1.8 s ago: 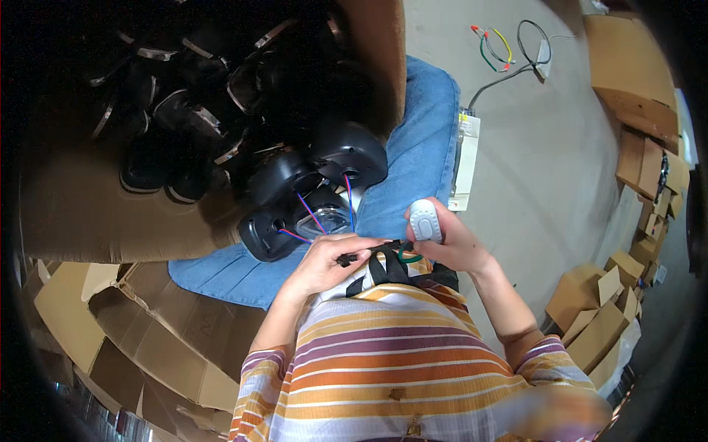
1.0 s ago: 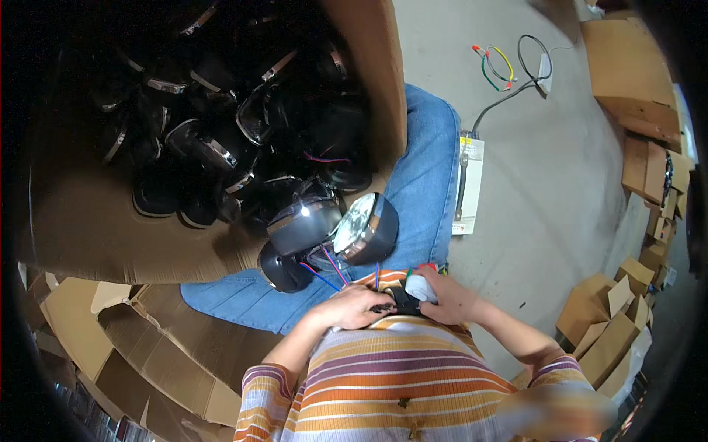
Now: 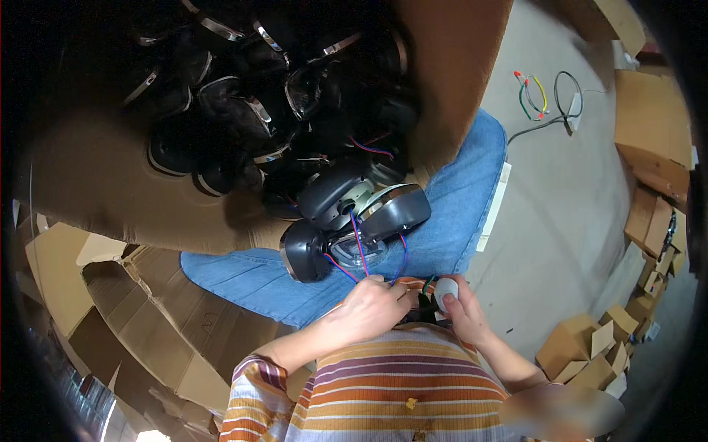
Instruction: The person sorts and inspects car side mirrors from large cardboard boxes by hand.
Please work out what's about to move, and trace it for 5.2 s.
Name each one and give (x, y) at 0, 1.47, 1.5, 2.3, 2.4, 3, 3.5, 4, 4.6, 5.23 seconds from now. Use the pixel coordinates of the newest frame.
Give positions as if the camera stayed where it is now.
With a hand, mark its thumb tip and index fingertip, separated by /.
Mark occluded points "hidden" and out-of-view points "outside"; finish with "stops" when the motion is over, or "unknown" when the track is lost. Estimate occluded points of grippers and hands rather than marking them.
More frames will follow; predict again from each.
white tester switch with clip leads: (446, 293) (472, 270) (476, 269) (498, 279) (493, 283) (486, 288) (487, 285) (497, 281) (473, 276) (453, 274)
bunch of black lamps with red and blue wires: (348, 215) (357, 187) (357, 188) (383, 197) (384, 194) (377, 229) (382, 231) (376, 247) (124, 333) hidden
left hand: (394, 313)/(410, 296) (419, 199)/(423, 200) (425, 210)/(430, 207) (422, 293)/(452, 278) (420, 293)/(449, 278) (443, 313)/(453, 299) (443, 310)/(452, 295) (359, 312)/(372, 284) (93, 378)/(91, 369) (270, 260)/(266, 245)
right hand: (447, 294)/(443, 284) (461, 283)/(462, 265) (464, 284)/(466, 264) (481, 302)/(487, 267) (479, 302)/(485, 268) (476, 306)/(479, 280) (482, 294)/(482, 280) (485, 296)/(489, 273) (462, 291)/(465, 268) (444, 289)/(446, 261)

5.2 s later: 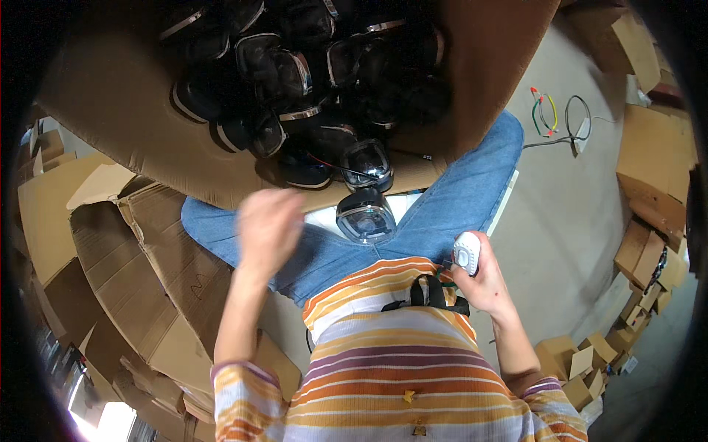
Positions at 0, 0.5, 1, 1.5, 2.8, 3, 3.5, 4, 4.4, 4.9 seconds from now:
white tester switch with clip leads: (467, 253) (470, 256) (469, 253) (486, 244) (499, 245) (497, 241) (509, 240) (500, 247) (491, 248) (487, 245)
black square lamp with chrome rim: (304, 167) (300, 167) (308, 166) (332, 196) (363, 196) (355, 196) (329, 209) (308, 159) (305, 158) (312, 170)
black square lamp with chrome rim: (365, 217) (365, 217) (365, 217) (365, 217) (365, 217) (365, 217) (365, 217) (365, 217) (351, 227) (354, 247)
left hand: (283, 218)/(282, 201) (351, 185)/(355, 178) (369, 188)/(371, 182) (430, 244)/(435, 243) (467, 252)/(467, 255) (465, 250)/(465, 254) (443, 239)/(444, 229) (356, 198)/(344, 194) (370, 209)/(352, 197) (375, 214)/(372, 212)
right hand: (457, 268)/(461, 240) (461, 270)/(465, 242) (460, 269)/(462, 241) (474, 263)/(477, 237) (494, 260)/(493, 238) (494, 251)/(492, 230) (504, 241)/(502, 233) (491, 255)/(492, 240) (479, 261)/(484, 240) (478, 261)/(482, 237)

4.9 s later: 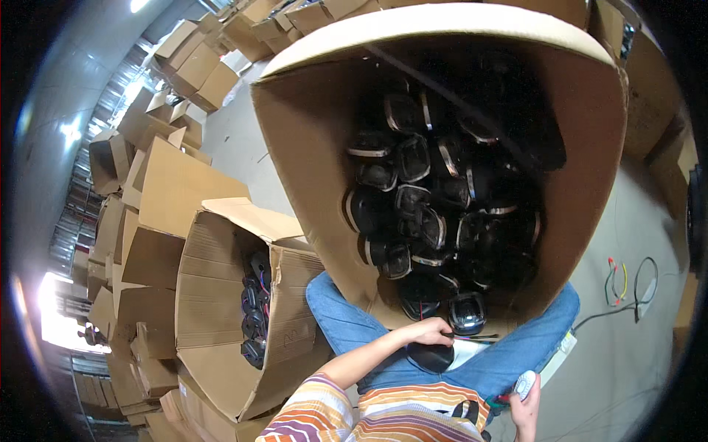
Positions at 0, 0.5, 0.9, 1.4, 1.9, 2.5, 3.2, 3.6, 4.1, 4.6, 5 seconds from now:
white tester switch with clip leads: (524, 385) (515, 378) (513, 383) (513, 383) (508, 380) (507, 379) (506, 379) (520, 384) (520, 392) (511, 397) (510, 398)
black square lamp with chrome rim: (420, 295) (415, 292) (382, 297) (384, 284) (390, 289) (398, 284) (426, 311) (443, 322) (455, 342) stops
black square lamp with chrome rim: (430, 355) (452, 293) (443, 294) (441, 295) (442, 300) (442, 289) (453, 279) (480, 299) (501, 322) stops
left hand: (451, 342)/(450, 341) (408, 296)/(416, 293) (440, 278)/(441, 274) (436, 277)/(425, 270) (441, 295)/(438, 288) (427, 291)/(430, 279) (426, 285)/(433, 274) (485, 369)/(491, 365) (478, 396)/(487, 394) (471, 397)/(473, 399) (473, 398)/(476, 399)
right hand: (513, 396)/(523, 378) (504, 386)/(513, 371) (503, 391)/(513, 375) (504, 391)/(513, 375) (500, 390)/(508, 373) (499, 387)/(508, 369) (498, 388)/(506, 370) (507, 393)/(518, 376) (504, 405)/(515, 382) (500, 410)/(509, 388) (498, 410)/(508, 389)

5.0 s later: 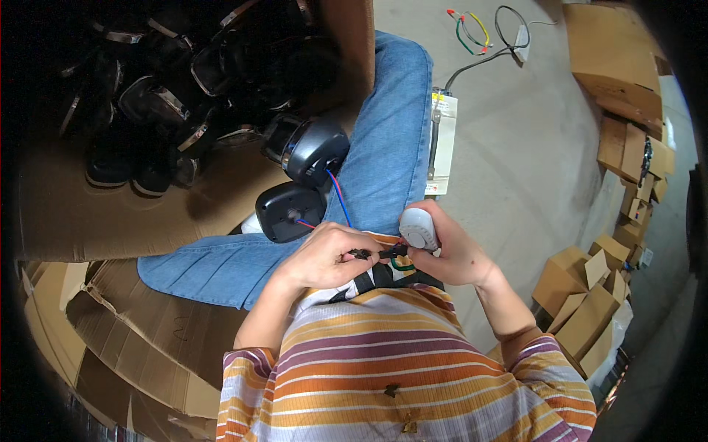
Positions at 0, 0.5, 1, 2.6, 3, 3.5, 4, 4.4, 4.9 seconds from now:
white tester switch with clip leads: (418, 229) (442, 219) (462, 208) (451, 201) (448, 198) (447, 194) (454, 190) (461, 186) (435, 191)
black square lamp with chrome rim: (290, 212) (285, 212) (293, 210) (113, 306) (180, 313) (183, 245) (266, 209) (317, 200) (314, 208)
black square lamp with chrome rim: (315, 151) (316, 153) (335, 156) (135, 262) (202, 259) (187, 193) (246, 170) (246, 175) (229, 168)
left hand: (370, 258)/(374, 255) (403, 253)/(402, 246) (432, 239)/(426, 235) unknown
right hand: (415, 252)/(406, 219) (433, 241)/(428, 208) (459, 220)/(452, 198) (462, 195)/(442, 196) (457, 190)/(439, 190) (457, 185)/(436, 185) (463, 182)/(441, 184) (470, 175)/(448, 183) (440, 185)/(425, 187)

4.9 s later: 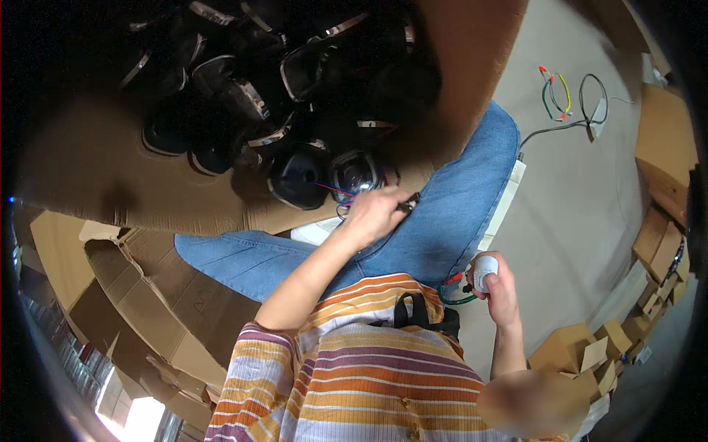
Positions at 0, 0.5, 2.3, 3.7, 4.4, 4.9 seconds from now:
white tester switch with clip leads: (485, 273) (485, 293) (466, 303) (460, 263) (492, 287) (459, 292)
black square lamp with chrome rim: (300, 179) (330, 218) (326, 217) hidden hidden hidden
large cardboard box of lamps: (265, 110) (265, 110) (265, 110) (265, 110) (252, 71) (254, 66)
left hand: (405, 213)/(408, 197) (434, 301)/(457, 281) (405, 322)/(422, 309) unknown
right hand: (492, 273)/(477, 263) (472, 311)/(477, 282) (461, 306)/(456, 299) (447, 283)/(456, 260) (480, 302)/(487, 282) (445, 303)/(454, 279)

